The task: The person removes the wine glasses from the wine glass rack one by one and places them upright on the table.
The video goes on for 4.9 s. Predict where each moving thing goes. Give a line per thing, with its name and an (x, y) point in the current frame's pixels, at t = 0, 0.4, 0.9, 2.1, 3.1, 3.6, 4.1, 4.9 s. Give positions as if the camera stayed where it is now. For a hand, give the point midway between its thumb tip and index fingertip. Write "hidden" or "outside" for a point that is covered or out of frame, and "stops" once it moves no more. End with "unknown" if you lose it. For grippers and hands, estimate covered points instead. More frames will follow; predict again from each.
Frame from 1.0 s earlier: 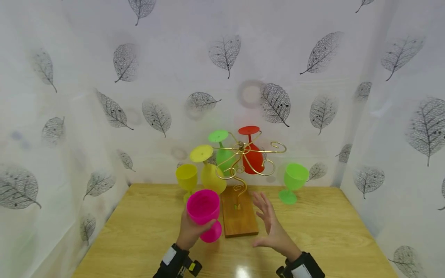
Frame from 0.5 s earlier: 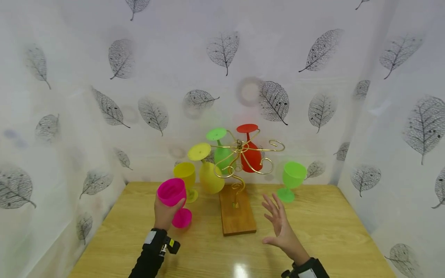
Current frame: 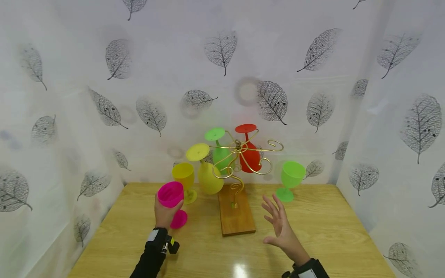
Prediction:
left hand: (173, 195) (172, 195) (170, 194) (223, 220) (216, 225) (213, 226) (213, 224) (210, 225)
right hand: (269, 214) (268, 215) (269, 213) (261, 146) (257, 128) (253, 130) (252, 133) (256, 130)

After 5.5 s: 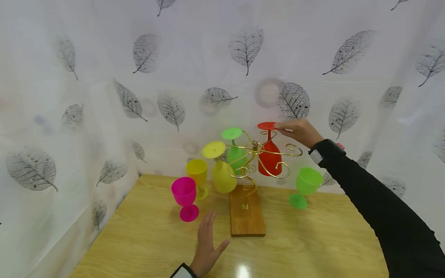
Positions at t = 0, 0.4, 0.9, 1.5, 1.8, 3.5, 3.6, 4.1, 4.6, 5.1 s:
red plastic wine glass: (269, 152) (259, 146) (267, 143) (290, 158) (298, 169) (280, 204) (276, 207) (266, 211) (268, 212) (288, 210)
left hand: (222, 226) (220, 229) (220, 228) (226, 227) (232, 226) (282, 203) (280, 202) (271, 201) (266, 196) (259, 199)
right hand: (279, 131) (270, 126) (278, 125) (308, 137) (320, 144) unknown

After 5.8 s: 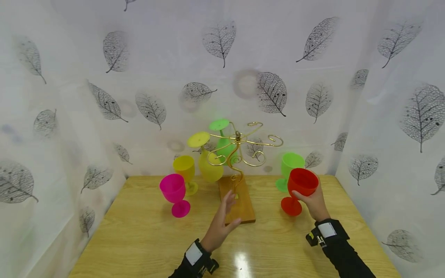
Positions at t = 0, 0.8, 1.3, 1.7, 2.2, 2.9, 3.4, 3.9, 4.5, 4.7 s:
left hand: (236, 204) (234, 207) (235, 207) (225, 201) (198, 155) (198, 144) (198, 140) (202, 136) (205, 140) (205, 141)
right hand: (300, 181) (299, 184) (300, 185) (316, 179) (304, 171) (280, 187) stops

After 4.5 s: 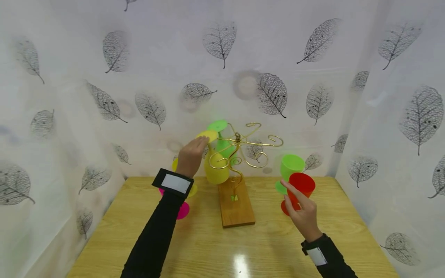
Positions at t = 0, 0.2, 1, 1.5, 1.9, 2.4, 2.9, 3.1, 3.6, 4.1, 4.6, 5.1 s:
yellow plastic wine glass: (215, 161) (215, 163) (213, 170) (196, 178) (202, 190) (207, 202) (220, 203) (225, 204) (240, 210) (243, 212) (239, 213) (225, 216)
left hand: (204, 141) (205, 142) (201, 152) (182, 159) (180, 166) (192, 182) (212, 203) (217, 209) (231, 223) (232, 195) (241, 207) (225, 210)
right hand: (284, 190) (284, 190) (285, 192) (283, 192) (272, 197) (258, 207) (246, 211) (242, 208) (238, 205) (239, 209) (236, 210) (243, 204)

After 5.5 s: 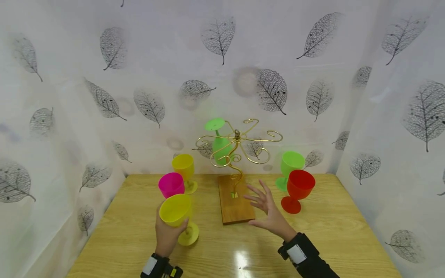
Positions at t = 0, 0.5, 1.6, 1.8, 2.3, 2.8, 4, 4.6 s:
yellow plastic wine glass: (179, 217) (162, 219) (158, 216) stops
left hand: (179, 210) (161, 212) (156, 210) (162, 206) (186, 193) (209, 197) (208, 213) (206, 216)
right hand: (253, 200) (254, 200) (257, 200) (258, 200) (260, 202) (251, 154) (223, 130) (220, 123)

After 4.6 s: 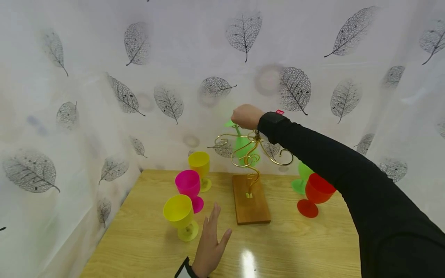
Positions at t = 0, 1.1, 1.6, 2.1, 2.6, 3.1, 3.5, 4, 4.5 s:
green plastic wine glass: (244, 145) (254, 142) (252, 143) (247, 143) (238, 148) (232, 153) (232, 156) (230, 164) (237, 164)
right hand: (240, 122) (256, 117) (254, 118) (249, 121) (242, 127) (240, 131) (241, 135) (241, 143) (247, 142)

